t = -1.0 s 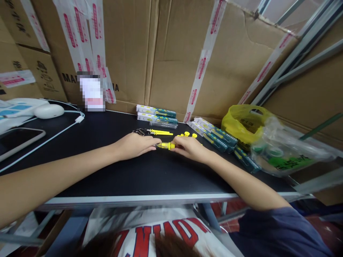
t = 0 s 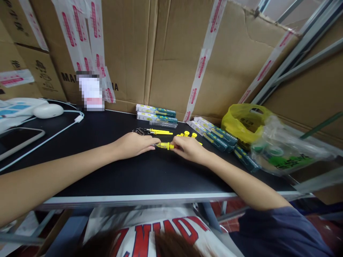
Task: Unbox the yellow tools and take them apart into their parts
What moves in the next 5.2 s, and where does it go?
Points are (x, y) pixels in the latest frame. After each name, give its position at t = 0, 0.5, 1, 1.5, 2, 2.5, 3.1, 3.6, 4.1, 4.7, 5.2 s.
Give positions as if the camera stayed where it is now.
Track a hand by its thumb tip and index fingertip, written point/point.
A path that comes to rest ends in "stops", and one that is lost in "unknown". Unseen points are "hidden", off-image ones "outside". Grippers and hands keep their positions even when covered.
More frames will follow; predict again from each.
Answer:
small yellow nut: (172, 146) (172, 146) (172, 146) (172, 146) (171, 146) (172, 146) (172, 145) (172, 143) (172, 145) (173, 144) (181, 143)
right hand: (173, 149)/(175, 149) (171, 142)/(174, 152) (171, 149)/(173, 148) (171, 143)/(173, 152) (172, 147)/(174, 149) (170, 144)/(173, 149) (169, 151)/(172, 144) (171, 147)/(172, 144) (170, 145)/(171, 144) (171, 148)/(172, 146) (183, 133)/(182, 131)

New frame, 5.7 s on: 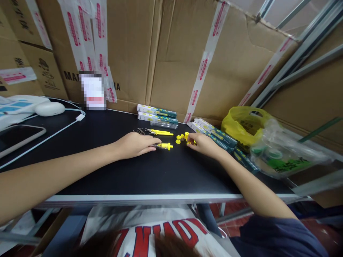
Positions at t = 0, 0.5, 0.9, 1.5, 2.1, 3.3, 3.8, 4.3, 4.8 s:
clear plastic scale tube: (160, 145) (160, 146) (160, 144) (159, 137) (162, 137) (158, 136) (161, 141) hidden hidden
yellow plunger rod with hook: hidden hidden hidden hidden hidden (96, 148) (104, 148) (109, 145) (109, 145)
yellow tube end cap: (166, 146) (166, 148) (166, 144) (166, 135) (169, 135) (163, 136) (166, 140) (164, 142) (163, 141)
metal wire loop handle: (161, 148) (160, 150) (159, 148) (162, 142) (165, 142) (164, 143) (169, 148) stops
left hand: (155, 148)/(160, 143) (155, 150)/(160, 143) (154, 146)/(160, 142) (153, 142)/(163, 135) (156, 144)/(166, 136) (152, 141)/(161, 132) (155, 145)/(164, 135) (161, 146)/(160, 140) (159, 145)/(164, 135)
right hand: (189, 145)/(189, 144) (181, 142)/(181, 143) (169, 146)/(170, 146) (166, 140)/(163, 145) (163, 142)/(162, 149) (166, 146)/(166, 151) (166, 142)/(169, 141) (164, 144)/(164, 142) (164, 141)/(164, 141)

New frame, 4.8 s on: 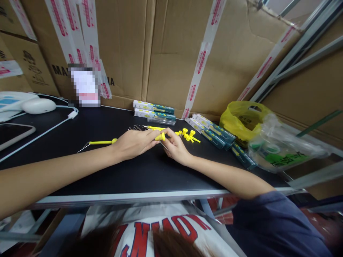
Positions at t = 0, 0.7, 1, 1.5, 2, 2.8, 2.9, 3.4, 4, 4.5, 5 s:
yellow tube end cap: (160, 137) (159, 142) (159, 143) (159, 142) (158, 142) (158, 144) (158, 144) (159, 147) (162, 152) (166, 154) (164, 151)
metal wire loop handle: (163, 145) (163, 149) (163, 150) (163, 149) (162, 149) (162, 151) (163, 152) (164, 153) (162, 142) (134, 124) (136, 126)
left hand: (156, 141)/(161, 131) (154, 145)/(154, 140) (155, 146)/(153, 142) (155, 145)/(155, 140) (154, 145)/(152, 142) (155, 147)/(153, 142) (154, 148)/(153, 143) (155, 150)/(153, 146) (156, 155)/(156, 151) (156, 155)/(159, 150) (151, 153)/(153, 150)
right hand: (161, 137)/(161, 138) (160, 141)/(160, 142) (161, 143)/(160, 143) (160, 142)/(158, 144) (159, 142)/(157, 144) (162, 142)/(160, 146) (162, 144)/(161, 147) (162, 146)/(163, 150) (161, 136)/(158, 137) (133, 122)/(132, 123) (138, 123)/(137, 123)

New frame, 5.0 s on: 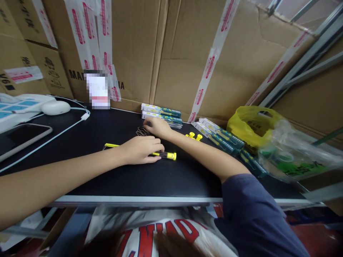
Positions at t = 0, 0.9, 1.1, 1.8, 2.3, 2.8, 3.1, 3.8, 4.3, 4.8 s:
clear plastic scale tube: (160, 154) (151, 153) (152, 152) (155, 149) (152, 146) (151, 144) (135, 143) stops
yellow plunger rod with hook: (114, 146) (122, 150) (125, 150) (136, 148) (132, 144) (134, 143) (115, 142) stops
yellow tube end cap: (171, 156) (171, 154) (172, 153) (174, 151) (178, 147) (178, 147) (178, 146) stops
left hand: (159, 157)/(160, 154) (137, 117)/(144, 132) (149, 136)/(148, 138) (147, 152)/(144, 149) (143, 149)/(138, 145) (145, 145)/(146, 138) (162, 167)/(154, 164) (176, 172)/(166, 168) (175, 173)/(167, 167) (175, 166)/(167, 162)
right hand: (145, 126)/(145, 126) (171, 161)/(174, 154) (171, 159)/(173, 153) (175, 156)/(175, 152) (179, 149)/(179, 145) (179, 150)/(178, 147) (178, 146)/(179, 144) (176, 144)/(178, 145) stops

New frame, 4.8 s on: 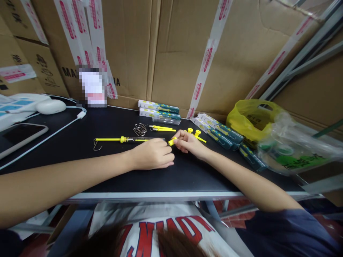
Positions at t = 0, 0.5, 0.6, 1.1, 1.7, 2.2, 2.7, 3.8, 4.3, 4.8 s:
clear plastic scale tube: (145, 139) (145, 139) (145, 139) (145, 139) (145, 139) (145, 139) (145, 139) (147, 139) (158, 140) (159, 141)
yellow plunger rod with hook: (111, 140) (111, 140) (111, 140) (111, 140) (111, 140) (111, 140) (111, 140) (123, 139) (127, 139) (131, 138)
yellow tube end cap: (173, 141) (172, 143) (172, 143) (207, 124) (202, 133) stops
small metal spring: (167, 144) (166, 146) (166, 146) (167, 148) (168, 149) (172, 151) (180, 139) hidden hidden hidden
left hand: (173, 161)/(165, 158) (168, 147)/(163, 145) (167, 147)/(162, 146) (166, 149)/(162, 148) (167, 149)/(163, 148) (169, 152)/(167, 151) (169, 152)/(169, 148) (136, 143)/(137, 136) (144, 142)/(144, 139) (145, 140)/(147, 138)
right hand: (173, 140)/(175, 141) (172, 144)/(175, 142) (172, 143)/(176, 142) (206, 128)/(207, 124) (201, 135)/(202, 128) (174, 154)/(172, 151) (181, 142)/(181, 140) (177, 143)/(175, 140) (168, 145)/(169, 140) (171, 145)/(171, 142)

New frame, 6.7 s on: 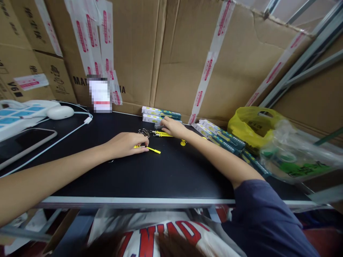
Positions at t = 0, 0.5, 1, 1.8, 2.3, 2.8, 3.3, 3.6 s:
clear plastic scale tube: (172, 122) (171, 125) (169, 128) stops
yellow plunger rod with hook: (137, 146) (137, 146) (144, 147) (151, 149) (153, 148) (153, 150) (164, 152) (164, 153)
left hand: (148, 149)/(145, 147) (148, 148)/(145, 147) (155, 149)/(154, 149) (161, 151)/(159, 151) (162, 149)/(162, 152) (161, 153)/(160, 153) stops
right hand: (163, 129)/(162, 127) (163, 130)/(162, 126) (162, 153)/(160, 145) (169, 149)/(166, 151) (170, 152)/(168, 152) (169, 156)/(171, 157) (168, 157)/(170, 158) (169, 154)/(169, 158)

